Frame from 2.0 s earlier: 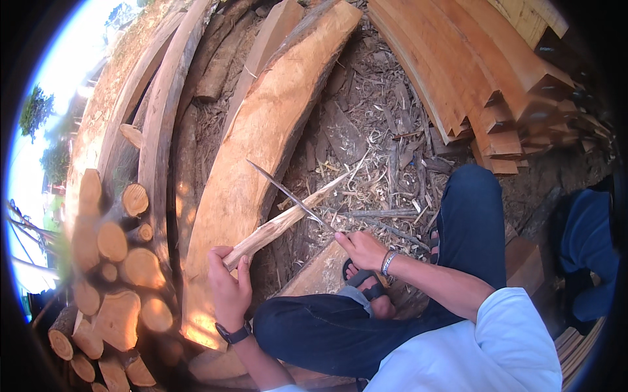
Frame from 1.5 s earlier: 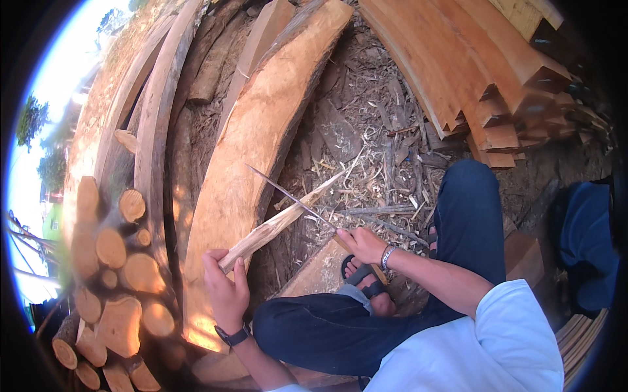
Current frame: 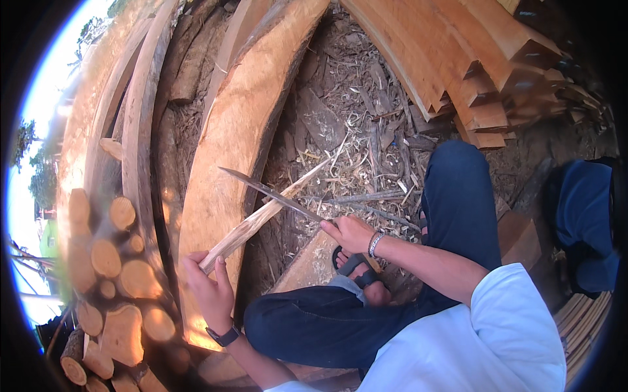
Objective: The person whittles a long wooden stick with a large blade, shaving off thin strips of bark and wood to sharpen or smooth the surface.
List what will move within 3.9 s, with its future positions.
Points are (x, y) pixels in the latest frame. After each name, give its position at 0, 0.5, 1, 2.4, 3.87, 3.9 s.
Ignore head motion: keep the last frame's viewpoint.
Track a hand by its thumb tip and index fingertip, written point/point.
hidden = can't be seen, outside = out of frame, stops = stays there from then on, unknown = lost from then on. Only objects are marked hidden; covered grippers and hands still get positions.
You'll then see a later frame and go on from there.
pointed pale wooden stick: (263, 215) (263, 216) (261, 216) (253, 204) (241, 211) (242, 210)
machete with wooden handle: (294, 207) (297, 204) (280, 214) (273, 196) (298, 184) (298, 185)
left hand: (218, 260)/(206, 257) (220, 260)/(207, 259) (220, 257)/(207, 257) (200, 215)/(211, 226) (207, 203)/(224, 214) (207, 203)/(224, 214)
right hand: (321, 224)/(344, 238) (322, 224)/(344, 238) (319, 227)/(341, 237) (313, 224)/(332, 242) (334, 210)/(351, 221) (335, 209)/(352, 220)

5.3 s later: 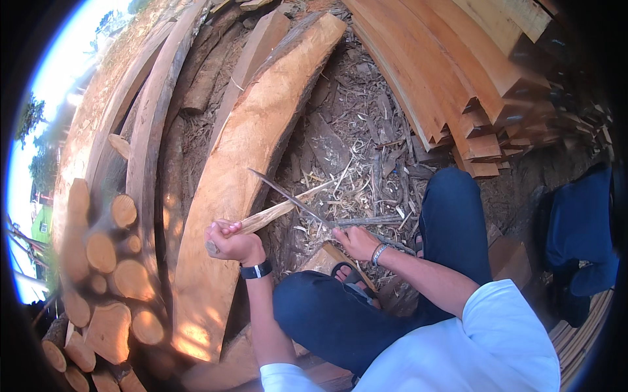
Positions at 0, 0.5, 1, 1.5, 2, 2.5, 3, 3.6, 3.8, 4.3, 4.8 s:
machete with wooden handle: (307, 210) (299, 218) (309, 212) (306, 211) (303, 212) (311, 207) (294, 213) (310, 207) (310, 206) (304, 210) (312, 206)
right hand: (332, 232)/(351, 248) (329, 236)/(347, 251) (331, 232)/(349, 248) (330, 233)/(347, 248) (326, 232)/(345, 250) (327, 227)/(343, 245) (320, 230)/(337, 246) (327, 225)/(344, 243) stops

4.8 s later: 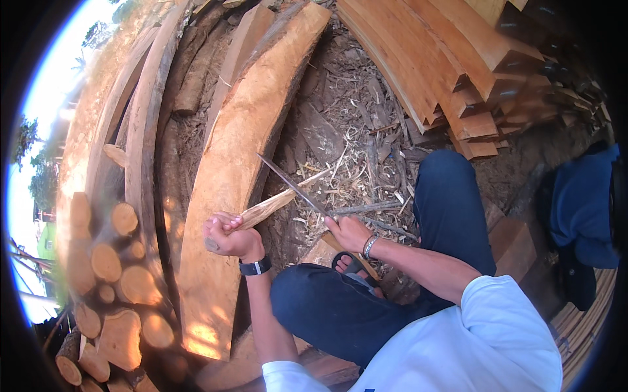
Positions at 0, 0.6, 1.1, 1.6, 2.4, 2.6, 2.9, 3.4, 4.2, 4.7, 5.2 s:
pointed pale wooden stick: (273, 204) (273, 205) (272, 203) (275, 203) (272, 205) (269, 206) (268, 208) (263, 219) (253, 233) (100, 258) (256, 252)
machete with wooden handle: (306, 197) (310, 199) (310, 196) (333, 193) (321, 192) (323, 187) (333, 193) (339, 194) (346, 193) (356, 210) (295, 146)
left hand: (214, 221)/(223, 230) (213, 222)/(224, 230) (213, 219)/(224, 229) (216, 218)/(227, 227) (212, 222)/(224, 231) (212, 223)/(223, 233) (202, 232)/(214, 243) (180, 266)/(196, 278) (162, 331)/(176, 339) unknown
right hand: (324, 220)/(342, 237) (329, 215)/(347, 228) (325, 212)/(340, 233) (341, 208)/(353, 222) (336, 208)/(351, 228) (336, 206)/(350, 229) (339, 209)/(354, 231) (344, 208)/(355, 233) (350, 205)/(362, 227) (358, 210)/(368, 231) (314, 170)/(327, 195)

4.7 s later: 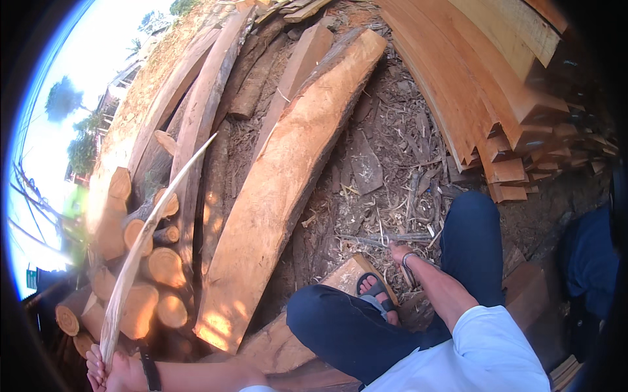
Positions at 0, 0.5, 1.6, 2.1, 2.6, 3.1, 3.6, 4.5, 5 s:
pointed pale wooden stick: (143, 235) (291, 260) (339, 251) (333, 254) (329, 251) (326, 251) (323, 249) (330, 251) (326, 283)
machete with wooden handle: (385, 238) (339, 174) (365, 164) (367, 162) (367, 164) (367, 164) (368, 161) (370, 170) (375, 168)
left hand: (91, 370)/(102, 377) outside (210, 371)/(216, 372) (211, 371)/(217, 372) (210, 375)/(216, 377) (209, 363)/(210, 365) (214, 362)/(218, 370) (237, 383)/(232, 377) (274, 374)/(253, 373)
right hand: (387, 238)/(393, 260) (353, 197)/(361, 220) (365, 195)/(369, 212) (366, 190)/(369, 210) (364, 195)/(370, 209) (362, 195)/(368, 207) (362, 195)/(370, 205) (365, 193)/(375, 206) (382, 173)/(379, 196)

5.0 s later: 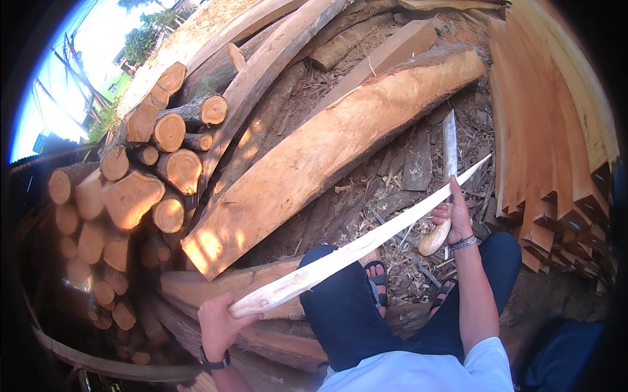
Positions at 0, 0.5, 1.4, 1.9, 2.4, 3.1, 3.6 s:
pointed pale wooden stick: (358, 249) (327, 134) (226, 72) (408, 70) (403, 103) (380, 119) (374, 96)
machete with wooden handle: (450, 169) (473, 174) (470, 163) (481, 135) (495, 132) (481, 128) (481, 134)
left hand: (262, 316)/(240, 308) (292, 233)/(288, 236) (250, 109)/(257, 132) (374, 190)/(374, 197) (386, 189)/(392, 208) (348, 194)/(339, 180) (365, 204)/(351, 195)
right hand: (454, 177)/(441, 195) (469, 181)/(461, 193) (470, 181)/(462, 191) (448, 199)/(452, 197) (450, 200)/(453, 196) (451, 200)/(454, 199) (466, 192)/(472, 195)

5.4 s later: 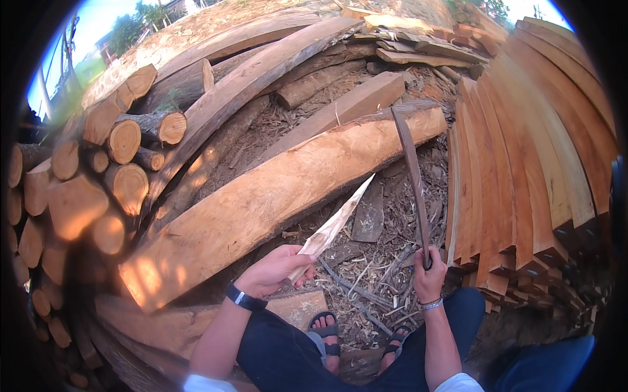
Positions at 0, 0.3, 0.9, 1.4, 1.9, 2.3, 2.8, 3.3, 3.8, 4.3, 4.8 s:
pointed pale wooden stick: (334, 225) (327, 209) (277, 238) (264, 258) (237, 251) (237, 265) (251, 250) stops
machete with wooden handle: (418, 196) (429, 191) (393, 199) (350, 210) (331, 198) (271, 259) (275, 267) (266, 264) (271, 272) (258, 280) (261, 273)
left hand: (314, 256)/(317, 258) (297, 257)/(299, 229) (283, 330)/(269, 278) (273, 356)/(265, 293) (230, 300)/(232, 287) (219, 338)/(232, 340) (217, 335)/(226, 335) (208, 340)/(219, 343) (210, 342)/(219, 344) (203, 340)/(211, 339) (208, 341)/(217, 341)
right hand: (417, 252)/(423, 253) (421, 249)/(426, 253) (390, 260)/(396, 263) (369, 272)/(377, 272) (348, 258)/(357, 258) (332, 282)/(344, 274) (337, 287)/(353, 282) (324, 284)/(344, 278) (332, 279)/(348, 277) (318, 294)/(338, 286) (320, 286)/(340, 280)

